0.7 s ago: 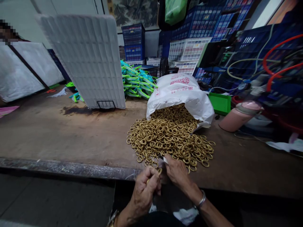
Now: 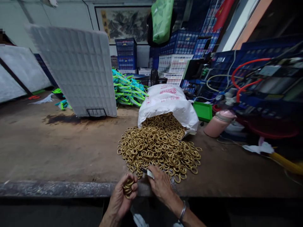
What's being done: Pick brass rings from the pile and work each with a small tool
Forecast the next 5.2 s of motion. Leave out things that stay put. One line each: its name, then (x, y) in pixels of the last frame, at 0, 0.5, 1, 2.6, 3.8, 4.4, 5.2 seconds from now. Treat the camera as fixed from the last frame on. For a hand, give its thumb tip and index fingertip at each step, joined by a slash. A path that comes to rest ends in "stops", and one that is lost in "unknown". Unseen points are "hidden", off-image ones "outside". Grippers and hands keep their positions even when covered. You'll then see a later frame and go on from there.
small knife with white-wrapped handle: (149, 173) (157, 167) (153, 174) (147, 184) (173, 176) (168, 185) (165, 180)
handful of brass rings: (128, 187) (136, 183) (137, 184) (139, 189) hidden (157, 186) (156, 188)
left hand: (130, 174)/(132, 178) (145, 178)/(144, 173) (146, 179)/(148, 183) (143, 183)/(143, 189) (172, 219)/(170, 223) (160, 183)/(158, 188) (157, 186)/(158, 192)
right hand: (152, 177)/(147, 173) (149, 172)/(150, 174) (146, 172)/(148, 179) (152, 188)/(146, 183) (171, 176)/(169, 175) (161, 181)/(160, 186) (159, 179)/(158, 184)

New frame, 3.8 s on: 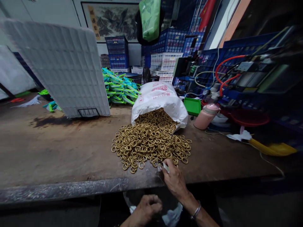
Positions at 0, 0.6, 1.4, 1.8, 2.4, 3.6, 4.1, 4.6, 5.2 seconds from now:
small knife with white-wrapped handle: (165, 167) (161, 175) (158, 171) (153, 179) (148, 169) (149, 168) (149, 168) (143, 177) (148, 151)
handful of brass rings: hidden (150, 177) (150, 179) (148, 178) (144, 183) (137, 178) (141, 176) (136, 177) (133, 192)
left hand: (165, 205)/(163, 209) (153, 173)/(151, 179) (150, 176)/(152, 183) (149, 175)/(150, 182) (144, 182)/(146, 190) (142, 176)/(144, 178) (141, 174)/(142, 182) (141, 174)/(141, 182) (137, 174)/(141, 183)
right hand: (164, 167)/(162, 166) (154, 172)/(153, 177) (153, 170)/(151, 176) (156, 182)/(151, 183) (152, 172)/(148, 171) (143, 168)/(143, 172) (143, 169)/(142, 173) (149, 182)/(143, 181) (149, 153)/(146, 149)

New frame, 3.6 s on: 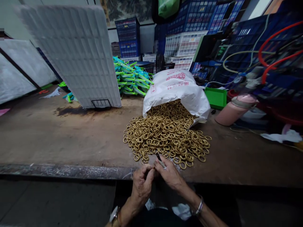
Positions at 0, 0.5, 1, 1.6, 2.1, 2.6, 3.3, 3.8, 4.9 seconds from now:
small knife with white-wrapped handle: (161, 162) (162, 162) (155, 170) (160, 145) (155, 143) (156, 145) (165, 160) (163, 160) (156, 167)
handful of brass rings: (149, 171) (153, 170) (148, 170) (145, 184) (146, 180) (146, 181) (155, 163) (154, 163) (150, 165)
left hand: (154, 169)/(156, 172) (154, 168)/(154, 176) (153, 168)/(152, 175) (149, 167)/(153, 176) (148, 166)/(149, 173) (149, 164)/(148, 169) (154, 157)/(154, 161) (155, 161)/(156, 169) (152, 163)/(151, 168)
right hand: (155, 162)/(155, 166) (155, 162)/(154, 166) (161, 175)/(154, 174) (161, 147)/(159, 143) (160, 145)/(156, 142) (161, 146)/(157, 145) (159, 157)/(157, 159) (156, 158)/(156, 163) (161, 172)/(154, 169)

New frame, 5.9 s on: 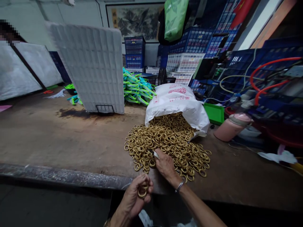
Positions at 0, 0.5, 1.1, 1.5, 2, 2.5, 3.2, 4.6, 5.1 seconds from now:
small knife with white-wrapped handle: (156, 154) (164, 168) (163, 171) (164, 168) (162, 169) (166, 172) (156, 178) (154, 156) (156, 157)
handful of brass rings: (143, 190) (148, 173) (152, 174) (153, 174) (153, 175) (155, 175) (149, 178) (138, 194) (139, 182)
left hand: (145, 175)/(148, 179) (153, 168)/(150, 168) (154, 171)/(152, 177) (154, 172)/(153, 179) (154, 174)/(154, 183) (155, 173)/(155, 180) (155, 176)/(152, 182) (142, 176)/(144, 180) (144, 169)/(144, 171)
right hand: (158, 155)/(155, 156) (159, 166)/(159, 171) (156, 171)/(155, 172) (155, 169)/(154, 170) (154, 170)/(154, 174) (159, 170)/(158, 174) (162, 183)/(154, 178) (156, 158)/(153, 155) (157, 158)/(153, 157)

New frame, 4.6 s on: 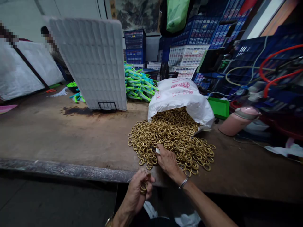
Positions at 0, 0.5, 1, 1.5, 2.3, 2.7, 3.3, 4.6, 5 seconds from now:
small knife with white-wrapped handle: (158, 151) (159, 152) (168, 164) (173, 165) (167, 168) (159, 161) (166, 156) (170, 162) (164, 169)
handful of brass rings: (143, 187) (143, 175) (158, 166) (163, 168) (166, 174) (153, 185) (155, 164) (163, 167) (160, 168)
left hand: (147, 170)/(149, 174) (148, 163)/(148, 165) (158, 161)/(158, 167) (164, 167)/(163, 173) (167, 175)/(165, 182) (155, 170)/(158, 176) (157, 159)/(155, 161) (163, 165)/(163, 172) (161, 164)/(160, 171)
right hand: (159, 153)/(156, 150) (160, 153)/(157, 152) (161, 161)/(162, 165) (166, 162)/(166, 167) (171, 174)/(165, 170) (164, 165)/(158, 159) (169, 159)/(162, 157) (164, 160)/(165, 168) (168, 173)/(162, 172)

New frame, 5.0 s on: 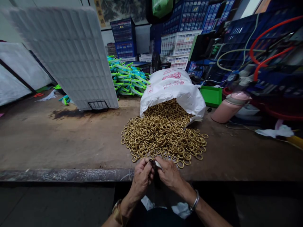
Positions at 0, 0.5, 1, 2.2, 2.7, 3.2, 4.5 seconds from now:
small knife with white-wrapped handle: (157, 164) (154, 165) (154, 165) (152, 159) (156, 167) (159, 163) (154, 171)
handful of brass rings: (151, 163) (148, 165) (147, 166) (136, 179) (147, 173) (142, 173) (147, 175)
left hand: (152, 160)/(152, 166) (152, 161)/(151, 167) (151, 163)/(150, 168) (138, 167)/(140, 170) (147, 164)/(149, 171) (151, 167)/(151, 173) (149, 168)/(148, 173)
right hand: (161, 167)/(155, 167) (161, 168)/(154, 166) (161, 167)/(155, 166) (158, 163)/(154, 159) (155, 167)/(152, 167) (152, 163)/(154, 169) (158, 175)/(153, 174)

